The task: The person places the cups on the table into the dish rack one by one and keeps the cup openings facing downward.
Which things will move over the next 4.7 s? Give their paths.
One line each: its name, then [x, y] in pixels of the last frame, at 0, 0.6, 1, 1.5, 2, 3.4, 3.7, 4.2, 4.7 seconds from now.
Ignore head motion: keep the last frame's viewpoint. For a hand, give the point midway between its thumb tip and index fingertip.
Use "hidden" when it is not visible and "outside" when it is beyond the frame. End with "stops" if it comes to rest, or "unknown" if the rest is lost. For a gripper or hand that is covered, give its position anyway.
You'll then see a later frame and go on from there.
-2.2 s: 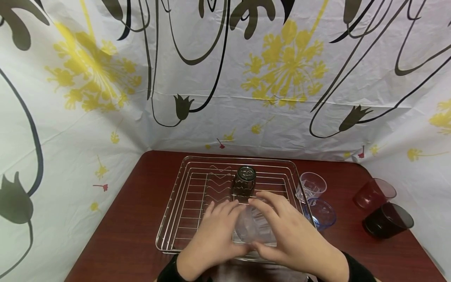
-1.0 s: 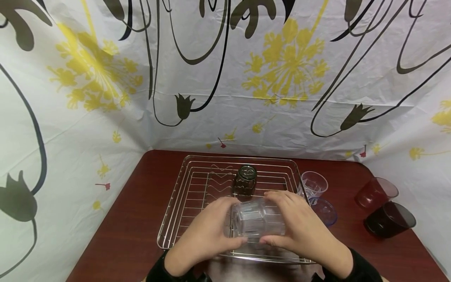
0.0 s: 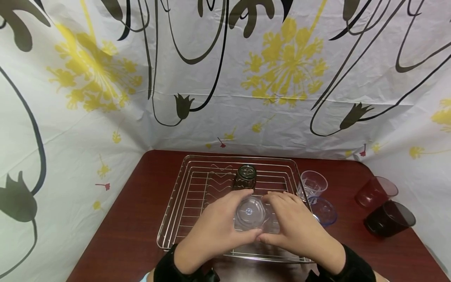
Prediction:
clear faceted cup: [252, 215] [251, 211] [254, 205] [256, 194] [266, 190] [277, 186] [277, 185] [278, 184] [282, 183]
left hand: [260, 211] [261, 207] [263, 203] [266, 189] [277, 185] [286, 181] [287, 180] stops
right hand: [262, 220] [273, 213] [282, 207] [287, 205] [292, 203] [300, 209] stops

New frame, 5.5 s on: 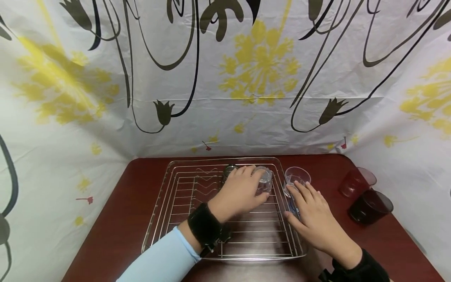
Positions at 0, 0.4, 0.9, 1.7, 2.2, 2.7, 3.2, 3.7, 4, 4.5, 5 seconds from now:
blue translucent cup: [292, 208] [292, 208] [292, 208] [292, 208] [292, 208] [292, 208] [292, 208] [290, 211] [298, 204] [306, 198] [291, 194]
left hand: [269, 182] [260, 190] [238, 196] [217, 198] unknown
right hand: [289, 200] [283, 201] [283, 199] [300, 199] [304, 203] [298, 205] [295, 205] [296, 203] [301, 202] [311, 194] [298, 190]

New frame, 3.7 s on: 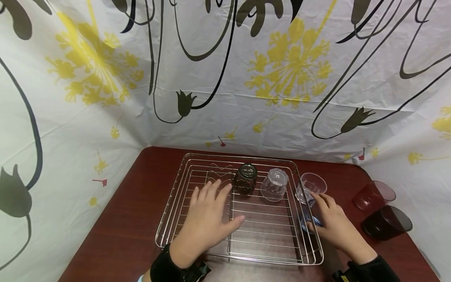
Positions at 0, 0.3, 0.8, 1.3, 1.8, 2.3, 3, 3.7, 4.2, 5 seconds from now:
blue translucent cup: [311, 218] [321, 212] [332, 207] [323, 202] [295, 205] [282, 208] [262, 215] [260, 215] [260, 214] [253, 213]
left hand: [240, 201] [240, 201] [241, 202] [245, 204] [248, 208] unknown
right hand: [313, 210] [319, 209] [332, 203] [322, 197] [293, 199] [278, 202] [256, 213] [260, 214] stops

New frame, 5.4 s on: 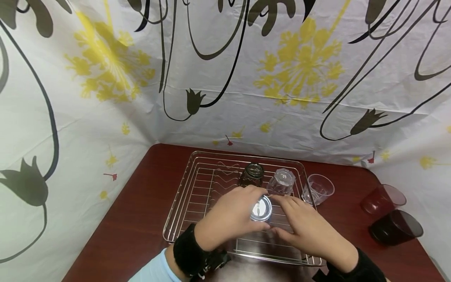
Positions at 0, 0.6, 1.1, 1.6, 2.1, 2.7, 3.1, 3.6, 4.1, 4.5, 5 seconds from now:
blue translucent cup: [260, 209] [261, 203] [258, 201] [257, 202] [258, 202] [257, 203] [253, 201] stops
left hand: [270, 210] [270, 202] [267, 199] [265, 199] [266, 200] [266, 197] [263, 192] [253, 185] [245, 187] [244, 193] [247, 198]
right hand: [274, 213] [291, 200] [295, 197] [293, 198] [294, 199] [295, 201] [297, 199] [300, 197] [307, 195] [314, 193] [323, 189]

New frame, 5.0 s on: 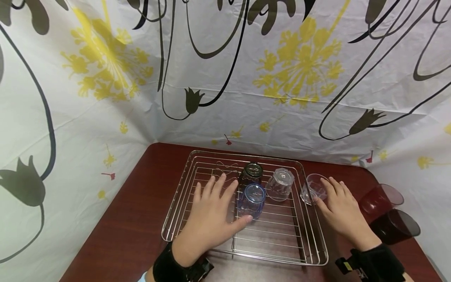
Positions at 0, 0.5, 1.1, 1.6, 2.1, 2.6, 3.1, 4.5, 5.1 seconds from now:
clear glass cup: [314, 189] [314, 189] [314, 189] [314, 189] [314, 189] [312, 186] [316, 189] [341, 189] [337, 213]
left hand: [246, 198] [248, 201] [247, 205] [248, 206] [248, 209] [248, 210] [249, 210] stops
right hand: [322, 188] [322, 187] [321, 185] [318, 184] [316, 183] [316, 183] [323, 186] [338, 183] [325, 188]

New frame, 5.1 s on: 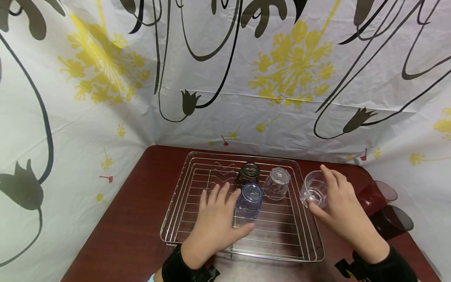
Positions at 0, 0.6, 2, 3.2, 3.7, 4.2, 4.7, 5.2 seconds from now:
clear glass cup: [314, 190] [293, 195] [261, 214] [264, 210] [265, 209] [268, 211] [275, 209] [284, 207]
left hand: [249, 208] [253, 209] [259, 215] [251, 210] [266, 208] [276, 210] [283, 210] [291, 209]
right hand: [320, 185] [297, 191] [265, 209] [272, 210] [271, 210] [272, 211] [291, 200] [308, 174]

